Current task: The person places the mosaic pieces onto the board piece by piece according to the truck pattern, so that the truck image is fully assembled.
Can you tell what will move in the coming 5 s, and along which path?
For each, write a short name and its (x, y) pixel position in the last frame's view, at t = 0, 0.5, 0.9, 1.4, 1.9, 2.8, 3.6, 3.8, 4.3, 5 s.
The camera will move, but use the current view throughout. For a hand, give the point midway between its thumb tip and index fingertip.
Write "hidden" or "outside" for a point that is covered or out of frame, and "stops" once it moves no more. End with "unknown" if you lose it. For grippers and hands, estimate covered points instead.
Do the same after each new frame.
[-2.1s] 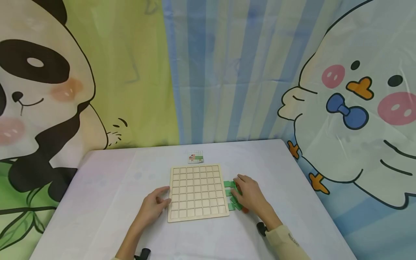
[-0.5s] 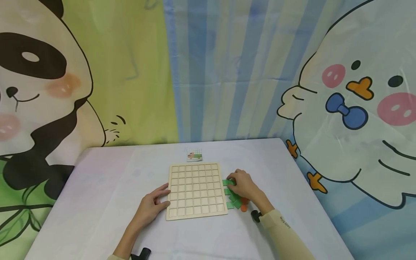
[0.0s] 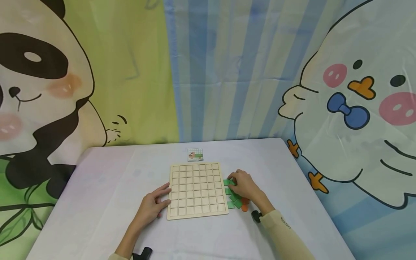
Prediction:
green square mosaic tile: (227, 182) (227, 182) (228, 181) (226, 182) (223, 184) (219, 184) stops
right hand: (227, 184) (227, 184) (228, 183) (226, 185) (223, 187) (218, 186) (218, 186) (218, 186) (221, 186) (229, 186)

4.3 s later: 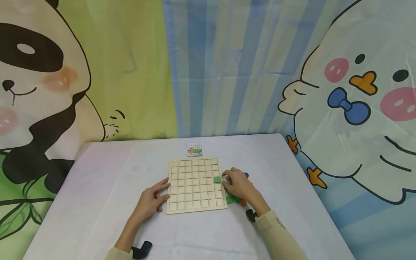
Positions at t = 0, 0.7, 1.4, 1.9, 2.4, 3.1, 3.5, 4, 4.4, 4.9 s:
green square mosaic tile: hidden (232, 178) (232, 177) (231, 176) (231, 176) (231, 175) (229, 175) (224, 180) (221, 184) (219, 185)
right hand: (220, 181) (228, 181) (233, 179) (231, 178) (232, 178) (232, 177) (230, 178) (225, 182) (221, 186) (219, 187)

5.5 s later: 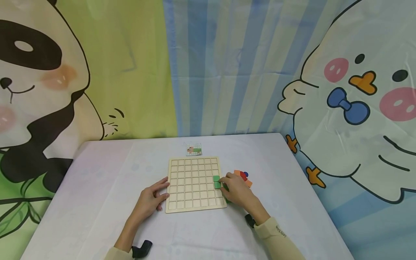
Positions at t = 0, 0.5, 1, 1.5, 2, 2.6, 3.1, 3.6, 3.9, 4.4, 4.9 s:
right hand: (218, 187) (220, 186) (227, 184) (233, 185) (232, 184) (231, 185) (231, 182) stops

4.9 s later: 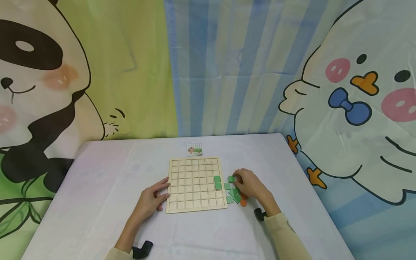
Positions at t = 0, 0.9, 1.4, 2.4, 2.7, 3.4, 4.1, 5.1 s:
green square mosaic tile: (231, 179) (222, 182) (218, 183) (211, 186) stops
right hand: (232, 181) (222, 184) (218, 186) (212, 189) (211, 188) (211, 187) (225, 184) (227, 186)

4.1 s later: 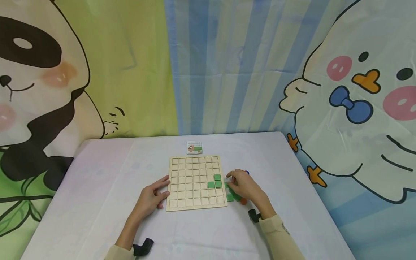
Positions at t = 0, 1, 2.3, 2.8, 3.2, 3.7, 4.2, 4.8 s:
green square mosaic tile: (227, 185) (227, 182) (227, 181) (225, 180) (221, 179) (214, 177) (212, 178) (210, 178)
right hand: (225, 182) (227, 184) (228, 183) (225, 183) (221, 181) (213, 180) (211, 180) (210, 179)

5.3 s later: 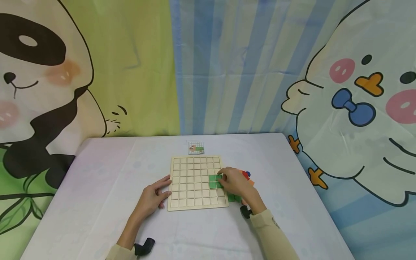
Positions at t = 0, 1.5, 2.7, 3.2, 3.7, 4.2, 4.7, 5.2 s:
green square mosaic tile: (231, 199) (232, 198) (228, 191) (222, 185) (219, 181) (216, 179) (213, 179) (212, 178)
right hand: (216, 179) (231, 201) (228, 193) (222, 187) (220, 184) (215, 183) (212, 182) (211, 182)

